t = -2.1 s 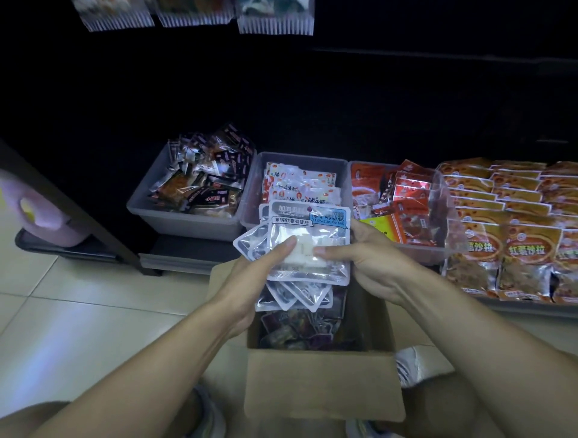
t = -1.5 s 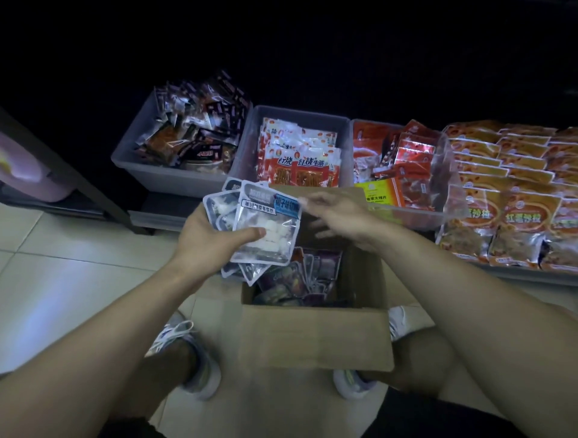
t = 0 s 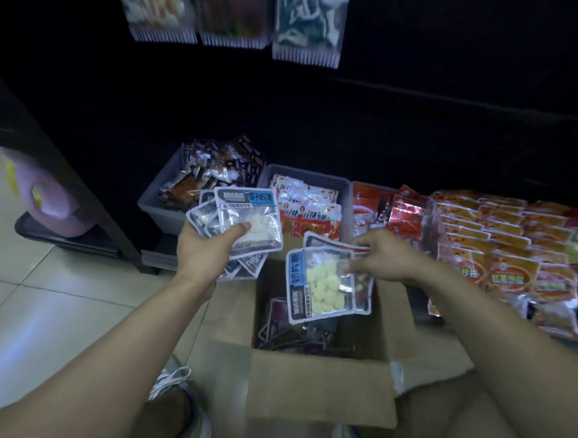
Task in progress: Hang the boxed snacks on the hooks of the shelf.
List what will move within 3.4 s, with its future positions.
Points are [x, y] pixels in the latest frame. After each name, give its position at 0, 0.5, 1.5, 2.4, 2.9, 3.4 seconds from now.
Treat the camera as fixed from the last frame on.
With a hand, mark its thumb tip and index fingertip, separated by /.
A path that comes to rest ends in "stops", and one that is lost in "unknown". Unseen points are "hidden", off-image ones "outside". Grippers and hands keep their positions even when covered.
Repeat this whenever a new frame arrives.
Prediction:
orange-label mixed gummy packet: hidden [372, 214] [366, 208] [361, 195] [354, 186] [348, 165]
blue-label milk tablet packet: [321, 284] [323, 205] [309, 216] [301, 221] [289, 210] [276, 211]
pink-label gummy worm packet: hidden [329, 251] [315, 268] [319, 258] [313, 250] [300, 253]
blue-label white cube candy packet: [248, 220] [272, 230] hidden hidden hidden hidden
left hand: [247, 224]/[227, 213] [287, 227]/[273, 229] [272, 203]/[289, 211] [301, 226]/[303, 223] [295, 212]/[288, 204] [280, 217]/[274, 205]
right hand: [338, 272]/[349, 269] [340, 227]/[337, 225] [331, 224]/[369, 183] [362, 206]/[379, 173] [343, 206]/[343, 208] [330, 202]/[329, 192]

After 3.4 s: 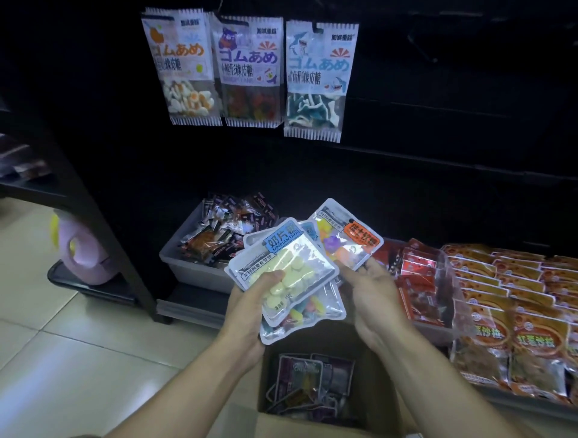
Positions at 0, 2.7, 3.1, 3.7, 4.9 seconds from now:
orange-label mixed gummy packet: [346, 234] hidden hidden outside outside
blue-label milk tablet packet: [284, 270] hidden hidden [180, 42] outside
pink-label gummy worm packet: [305, 312] hidden hidden [210, 94] outside

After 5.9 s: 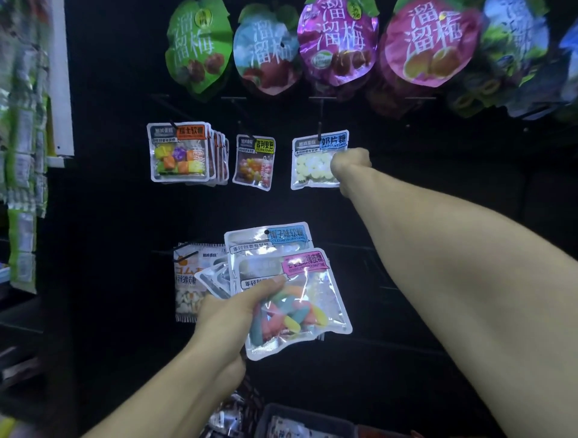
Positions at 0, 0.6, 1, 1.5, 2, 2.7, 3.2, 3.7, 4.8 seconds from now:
pink-label gummy worm packet: [294, 302] [300, 372] outside [377, 382] [414, 221] [405, 152] [391, 166] stops
blue-label white cube candy packet: [268, 242] [282, 329] [309, 434] [324, 435] [398, 328] [409, 240] [388, 257] [384, 305] [557, 156]
left hand: [294, 282]/[284, 287] [296, 357]/[279, 335] outside/[293, 436] [298, 388]/[291, 393] [344, 285]/[313, 308] [365, 219]/[315, 256] [336, 244]/[310, 272] [329, 287]/[315, 293] [433, 276]/[413, 278]
right hand: [341, 159]/[340, 156] [304, 319]/[318, 288] outside/[329, 433] [382, 363]/[379, 365] [428, 214]/[425, 214] [424, 139]/[419, 148] [412, 166]/[402, 160] [378, 257]/[385, 253] [544, 157]/[549, 152]

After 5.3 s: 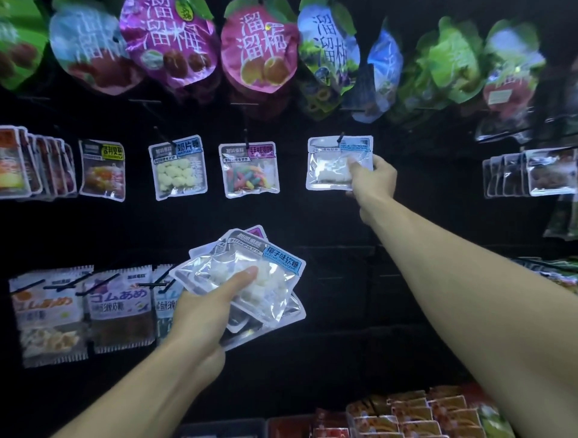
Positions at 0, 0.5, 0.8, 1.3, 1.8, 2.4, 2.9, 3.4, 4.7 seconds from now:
blue-label white cube candy packet: [340, 163] [321, 170] [311, 174] [311, 174] [311, 174] [311, 174] [311, 174] [311, 174] hidden
blue-label white cube candy packet: [257, 274] [243, 290] [213, 314] [241, 305] [349, 183] [344, 155] [341, 164] [328, 169] [314, 181]
blue-label white cube candy packet: [197, 274] [185, 283] [166, 300] [165, 331] [241, 306] [261, 290] [260, 293] [242, 299] [316, 264]
purple-label pastel candy packet: hidden hidden hidden hidden [283, 344] [301, 328] [299, 329] [281, 337] [253, 354]
purple-label pastel candy packet: [250, 233] [243, 244] [224, 255] [243, 254] [266, 254] [282, 243] [282, 246] [263, 252] [238, 289]
left hand: [258, 266]/[242, 268] [244, 283]/[233, 283] [233, 301]/[223, 295] [211, 299]/[208, 303] [260, 287]/[263, 290] [274, 276]/[277, 273] [275, 277]/[279, 278] [257, 284]/[261, 282] [259, 369]/[242, 324]
right hand: [351, 158]/[352, 155] [340, 184]/[341, 175] [288, 227]/[295, 233] [264, 301]/[274, 294] [359, 185]/[368, 173] [357, 157]/[356, 151] [357, 164]/[353, 156] [349, 182]/[350, 170] [339, 253]/[342, 248]

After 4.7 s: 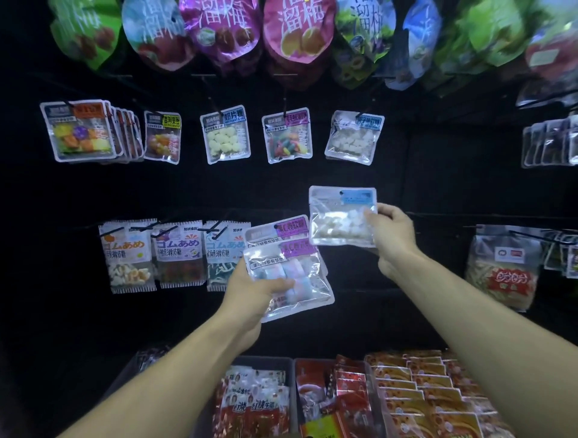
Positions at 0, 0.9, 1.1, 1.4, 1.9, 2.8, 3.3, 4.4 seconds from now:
blue-label white cube candy packet: [342, 217] [368, 121] [370, 125] [372, 126] [359, 134] [356, 139] stops
purple-label pastel candy packet: [289, 280] [295, 235] [292, 238] [291, 238] [274, 230] [338, 232] [443, 167] [281, 263]
purple-label pastel candy packet: [278, 231] [283, 205] [282, 209] [283, 210] [269, 201] [289, 223] [364, 203] [240, 309]
left hand: [294, 290]/[281, 259] [293, 251]/[286, 233] [291, 254]/[284, 238] [292, 255]/[287, 239] [280, 246]/[272, 228] [335, 233]/[320, 227] [343, 196]/[357, 200] [224, 306]/[234, 310]
right hand: [363, 209]/[366, 205] [391, 113]/[394, 110] [393, 119]/[395, 115] [396, 120]/[397, 112] [377, 136]/[379, 126] [342, 236]/[343, 220] [441, 166]/[464, 156] [294, 262]/[297, 259]

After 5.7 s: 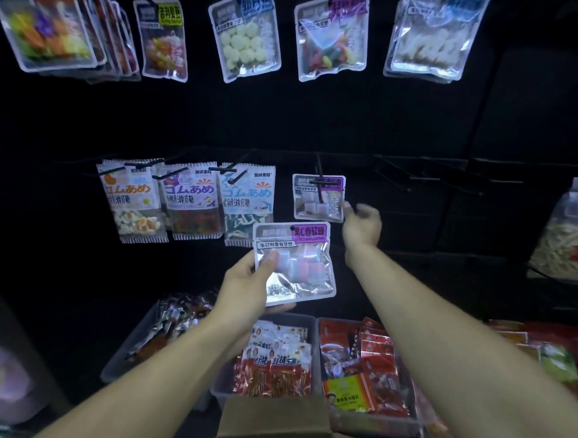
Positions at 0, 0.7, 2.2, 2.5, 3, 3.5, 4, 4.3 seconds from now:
purple-label pastel candy packet: [319, 198] [330, 186] [330, 186] hidden hidden hidden hidden hidden
purple-label pastel candy packet: [294, 262] [324, 231] [314, 203] [315, 204] [315, 204] hidden hidden hidden
left hand: [273, 251]/[287, 263] [310, 241]/[293, 221] [299, 240]/[290, 207] [286, 286]/[278, 255] outside outside outside outside
right hand: [345, 202]/[354, 206] [342, 215]/[348, 218] [331, 196]/[336, 202] [339, 250]/[343, 247] outside outside outside outside

